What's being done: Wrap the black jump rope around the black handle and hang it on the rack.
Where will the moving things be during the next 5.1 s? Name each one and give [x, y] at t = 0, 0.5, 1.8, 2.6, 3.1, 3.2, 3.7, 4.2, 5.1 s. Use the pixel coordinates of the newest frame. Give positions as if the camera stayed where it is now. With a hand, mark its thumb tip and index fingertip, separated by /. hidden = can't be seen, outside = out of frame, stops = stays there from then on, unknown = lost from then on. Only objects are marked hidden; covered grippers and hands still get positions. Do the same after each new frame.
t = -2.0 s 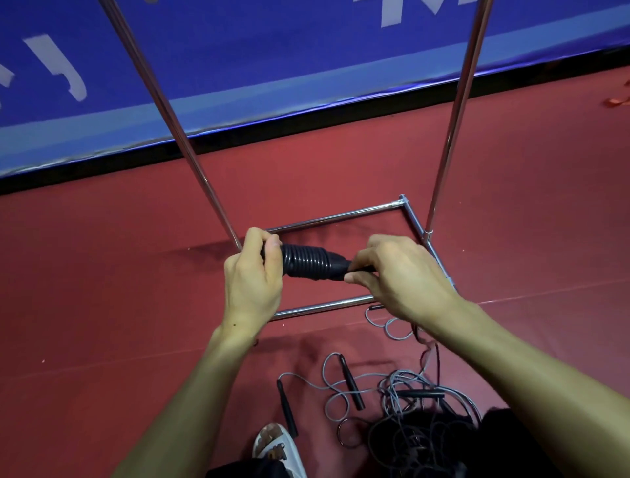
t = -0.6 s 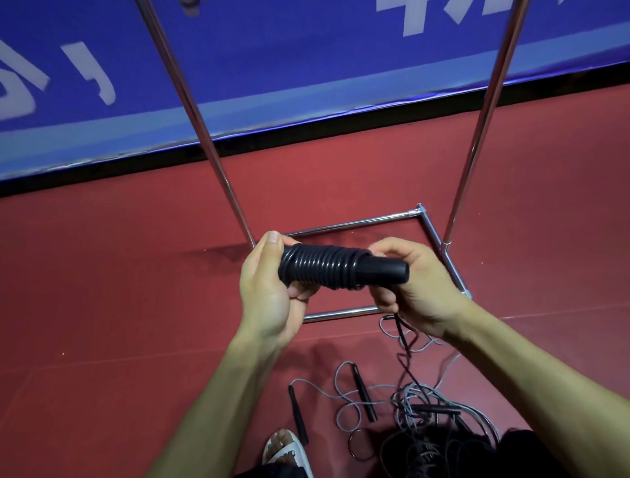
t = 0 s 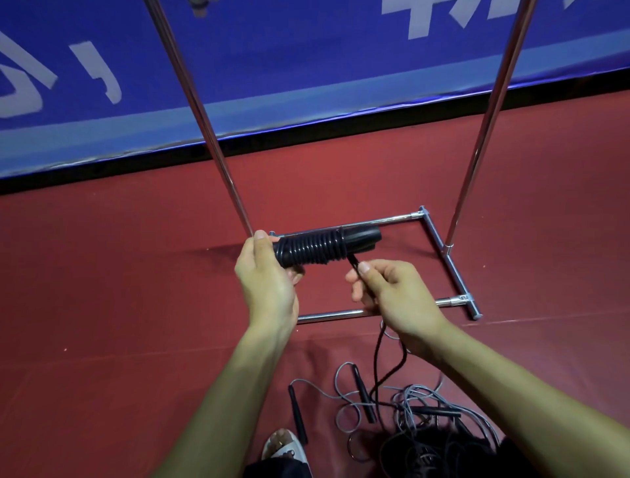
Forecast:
black jump rope with black handles: [315, 247] [318, 257] [354, 313] [337, 288] [318, 254] [309, 245] [316, 252] [321, 251] [336, 254]
left hand: [261, 234]/[279, 248] [266, 233]/[282, 249] [314, 263]/[319, 286] [284, 240]/[305, 267] [269, 241]/[283, 259] [261, 242]/[274, 256] [256, 228]/[279, 242] [258, 226]/[277, 239] [271, 231]/[289, 242]
right hand: [360, 263]/[347, 281] [370, 274]/[368, 299] [395, 333]/[399, 317] [404, 286]/[392, 271] [389, 244]/[381, 252] [354, 261]/[360, 259] [370, 266]/[371, 265] [382, 234]/[367, 253] [367, 253]/[376, 266]

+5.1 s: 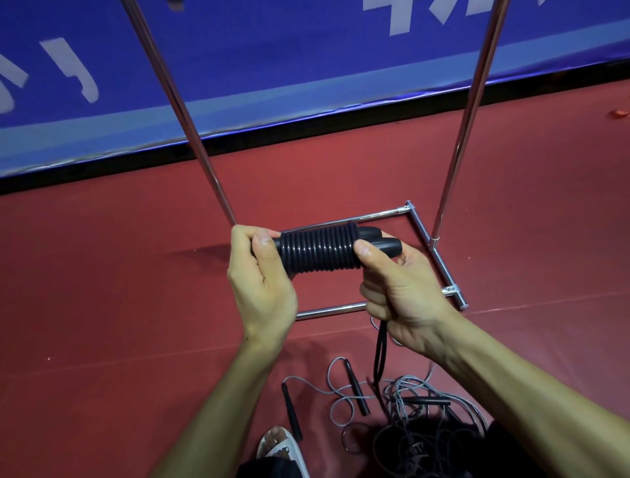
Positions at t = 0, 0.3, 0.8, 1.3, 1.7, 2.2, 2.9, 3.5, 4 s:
black jump rope with black handles: [322, 248] [348, 256] [289, 239] [295, 256] [319, 280] [335, 300] [327, 275] [314, 266] [294, 241]
left hand: [256, 228]/[275, 238] [279, 225]/[297, 235] [214, 216]/[239, 226] [239, 232]/[251, 244] [267, 243]/[282, 255] [278, 244]/[296, 267] [266, 220]/[289, 246] [247, 220]/[269, 248] [233, 230]/[254, 244]
right hand: [352, 246]/[361, 259] [319, 286]/[348, 290] [336, 263]/[336, 278] [357, 274]/[362, 276] [366, 301]/[372, 282] [378, 296]/[378, 285] [398, 256]/[390, 255] [365, 250]/[375, 257] [351, 250]/[341, 258]

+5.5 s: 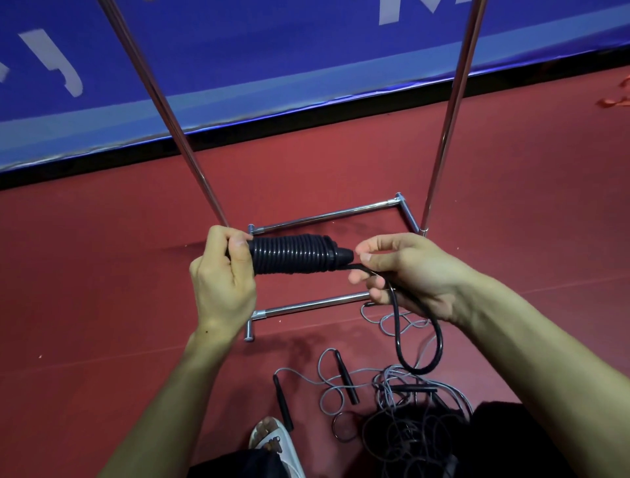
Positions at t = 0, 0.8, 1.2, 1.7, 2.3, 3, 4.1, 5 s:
black jump rope with black handles: [289, 254] [292, 260] [305, 262] [312, 269] [323, 266] [314, 266] [310, 262] [303, 267]
left hand: [233, 233]/[246, 244] [243, 234]/[255, 249] [251, 230]/[261, 252] [264, 236]/[269, 254] [276, 244]/[284, 251] [256, 233]/[271, 248] [245, 232]/[264, 246] [238, 229]/[256, 246]
right hand: [355, 259]/[355, 255] [346, 247]/[340, 261] [351, 239]/[370, 248] [355, 256]/[367, 255] [364, 238]/[373, 242] [359, 221]/[354, 239] [350, 233]/[337, 233] [340, 251]/[327, 240]

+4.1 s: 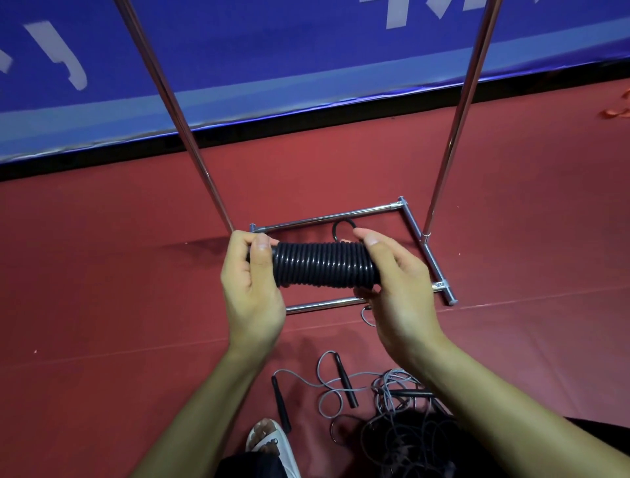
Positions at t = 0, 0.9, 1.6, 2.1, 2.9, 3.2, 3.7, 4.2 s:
black jump rope with black handles: [321, 264] [315, 269] [311, 259] [321, 261] [313, 240] [314, 240] [298, 249] [302, 264]
left hand: [257, 232]/[276, 247] [251, 229]/[267, 247] [239, 227]/[259, 243] [246, 221]/[265, 238] [252, 227]/[266, 242] [256, 228]/[268, 247] [239, 222]/[254, 239] [241, 220]/[259, 240]
right hand: [362, 236]/[348, 235] [354, 254]/[339, 243] [382, 244]/[339, 207] [356, 267]/[341, 231] [363, 227]/[347, 246] [365, 229]/[347, 251] [347, 258]/[325, 236] [353, 242]/[339, 248]

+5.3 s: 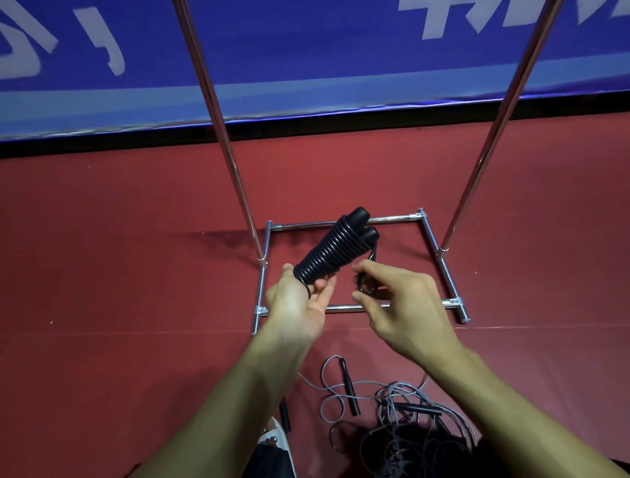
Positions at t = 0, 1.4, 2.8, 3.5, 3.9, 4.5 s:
black jump rope with black handles: [333, 249] [374, 264] [375, 278] [381, 292] [386, 304] [392, 314]
left hand: [299, 268]/[307, 270] [341, 243]/[352, 231] [369, 293]/[361, 258] [353, 275]/[365, 259] [358, 269]/[356, 260] [364, 267]/[367, 256]
right hand: [353, 295]/[348, 267] [355, 288]/[362, 304] [365, 284]/[383, 317] [358, 288]/[376, 257] [360, 284]/[358, 264] [371, 273]/[380, 270]

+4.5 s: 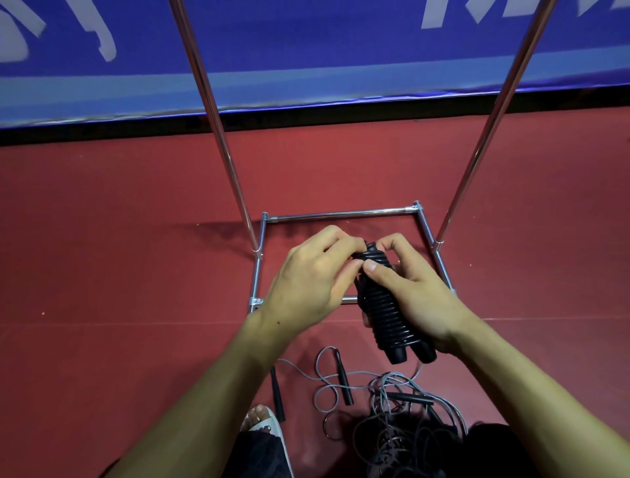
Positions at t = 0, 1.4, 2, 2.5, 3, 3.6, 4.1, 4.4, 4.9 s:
black jump rope with black handles: [385, 303] [384, 313] [388, 311] [388, 316] [393, 318] [399, 301] [399, 297] [397, 297] [393, 293]
left hand: [356, 255]/[360, 245] [348, 274]/[356, 268] [359, 252]/[356, 249] [347, 275]/[369, 251] [363, 268]/[363, 252] [368, 256]/[370, 237] [375, 280]/[389, 240] [373, 277]/[385, 245] [370, 257]/[369, 236]
right hand: [364, 262]/[373, 259] [349, 288]/[368, 271] [358, 275]/[360, 260] [365, 276]/[360, 263] [362, 288]/[365, 268] [376, 252]/[387, 247] [384, 243]/[382, 240] [382, 247]/[365, 225] [374, 252]/[363, 223]

